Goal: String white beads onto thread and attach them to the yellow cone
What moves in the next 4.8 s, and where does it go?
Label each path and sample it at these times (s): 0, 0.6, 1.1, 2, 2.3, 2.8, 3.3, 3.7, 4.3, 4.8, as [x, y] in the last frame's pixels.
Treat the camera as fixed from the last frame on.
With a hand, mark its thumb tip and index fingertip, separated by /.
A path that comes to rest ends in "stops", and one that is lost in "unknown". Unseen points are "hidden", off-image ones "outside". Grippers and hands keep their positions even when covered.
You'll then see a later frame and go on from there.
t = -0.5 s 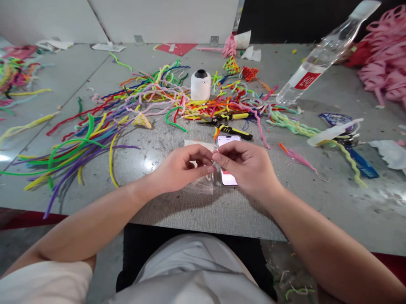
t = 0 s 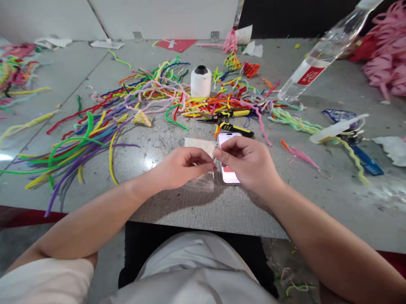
white beading thread: [214, 160] [215, 159] [211, 162] [215, 166] [215, 166] [208, 167] [202, 157] [211, 161] [197, 153] [198, 156]
left hand: [216, 169]/[212, 170] [211, 171]/[208, 173] [218, 170]/[210, 174] [214, 187]/[212, 172] [217, 185]/[214, 170] [218, 182]/[207, 180] [204, 145]/[196, 151] [216, 158]/[199, 175] [210, 153]/[198, 163] [206, 148]/[202, 156]
right hand: [206, 154]/[218, 156] [208, 150]/[225, 153] [202, 161]/[219, 161] [195, 167]/[218, 178] [197, 165]/[219, 176] [204, 156]/[221, 169] [202, 161]/[209, 174] [212, 164]/[214, 173] [201, 171]/[210, 182] [191, 190]/[207, 201]

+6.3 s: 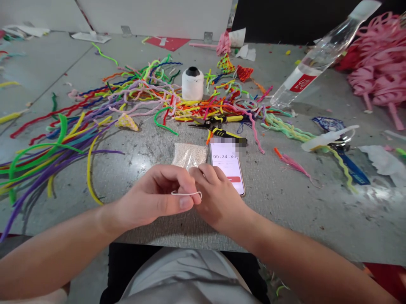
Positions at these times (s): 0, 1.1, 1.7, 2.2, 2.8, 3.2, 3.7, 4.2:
white beading thread: [188, 194] [189, 189] [187, 189] [187, 189] [188, 187] [190, 184] [179, 175] [189, 180]
left hand: [201, 200]/[188, 206] [201, 194]/[192, 202] [200, 195]/[191, 203] [197, 194]/[189, 204] [199, 195]/[189, 203] [190, 187]/[177, 197] [194, 181]/[184, 183] [207, 194]/[196, 194]
right hand: [191, 188]/[189, 196] [188, 188]/[187, 196] [187, 194]/[184, 199] [188, 194]/[187, 200] [186, 192]/[185, 197] [186, 196]/[179, 195] [231, 150]/[237, 148] [205, 182]/[190, 184]

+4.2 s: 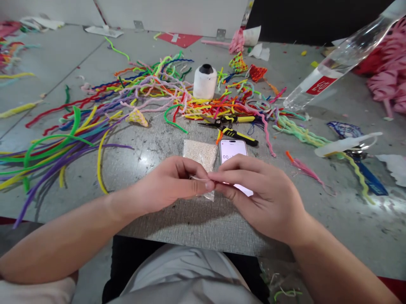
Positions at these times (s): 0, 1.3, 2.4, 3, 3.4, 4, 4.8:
white beading thread: [203, 179] [204, 174] [211, 169] [210, 172] [210, 175] [211, 175] [207, 174]
left hand: [222, 194]/[208, 193] [208, 158]/[199, 173] [211, 173]/[204, 182] [210, 177]/[203, 185] [214, 179]/[204, 189] [214, 184]/[204, 188] [215, 185]/[208, 185]
right hand: [219, 182]/[204, 183] [224, 172]/[217, 178] [222, 172]/[215, 170] [218, 173]/[215, 180] [224, 155]/[226, 167] [208, 178]/[211, 182] [258, 142]/[213, 163]

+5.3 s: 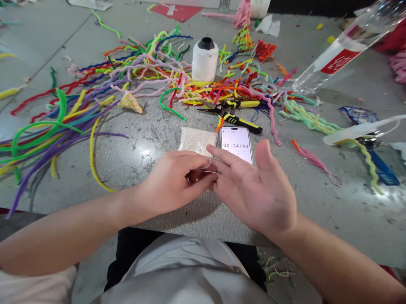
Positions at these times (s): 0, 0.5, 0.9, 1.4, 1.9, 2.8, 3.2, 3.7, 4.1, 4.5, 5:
white beading thread: [207, 168] [202, 160] [202, 158] [201, 154] [197, 150] [208, 160] [208, 159] [205, 164] [205, 166] [208, 167] [210, 172]
smartphone showing a timer: [237, 150] [237, 150] [237, 150] [246, 150] [266, 144] [279, 148] stops
left hand: [213, 175]/[205, 184] [208, 166]/[210, 168] [207, 166]/[208, 167] [207, 163]/[208, 166] [215, 164]/[203, 164] [214, 162]/[207, 176] [208, 165]/[211, 175] [205, 169]/[191, 191] [205, 170]/[199, 192] [203, 171]/[198, 192] [205, 175]/[199, 190]
right hand: [255, 138]/[199, 159] [214, 160]/[213, 166] [223, 151]/[221, 149] [238, 168]/[257, 135] [244, 142]/[242, 132] [219, 164]/[215, 168] [215, 164]/[211, 166] [211, 167]/[210, 168] [208, 173]/[207, 171] [210, 175]/[211, 175] [216, 174]/[214, 183]

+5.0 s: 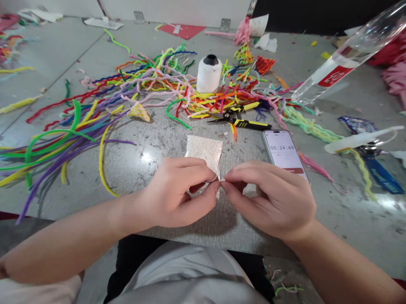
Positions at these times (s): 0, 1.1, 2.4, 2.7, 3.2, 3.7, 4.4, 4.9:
white beading thread: [219, 179] [218, 179] [220, 180] [213, 176] [216, 175] [220, 174] [217, 171] [217, 170]
left hand: [214, 182]/[208, 197] [213, 181]/[207, 194] [214, 182]/[210, 196] [215, 180]/[210, 196] [217, 173]/[216, 188] [223, 175]/[220, 190] [222, 177]/[217, 186] [221, 172]/[218, 187]
right hand: [225, 182]/[224, 190] [225, 181]/[221, 190] [229, 183]/[225, 194] [239, 168]/[247, 179] [236, 167]/[244, 170] [221, 172]/[220, 182] [225, 169]/[229, 190] [220, 173]/[219, 184]

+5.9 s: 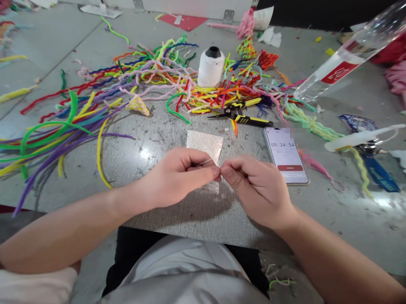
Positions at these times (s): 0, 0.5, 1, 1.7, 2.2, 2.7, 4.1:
white beading thread: [215, 165] [219, 175] [218, 168] [219, 165] [217, 165] [218, 167] [215, 163]
left hand: [220, 174]/[211, 185] [215, 177]/[203, 190] [218, 175]/[213, 184] [224, 169]/[214, 182] [215, 175]/[214, 182] [213, 174]/[213, 179] [216, 171]/[208, 174]
right hand: [222, 167]/[220, 179] [236, 147]/[248, 180] [226, 173]/[227, 166] [223, 174]/[226, 176] [221, 175]/[226, 177] [223, 174]/[225, 179] [238, 137]/[240, 151]

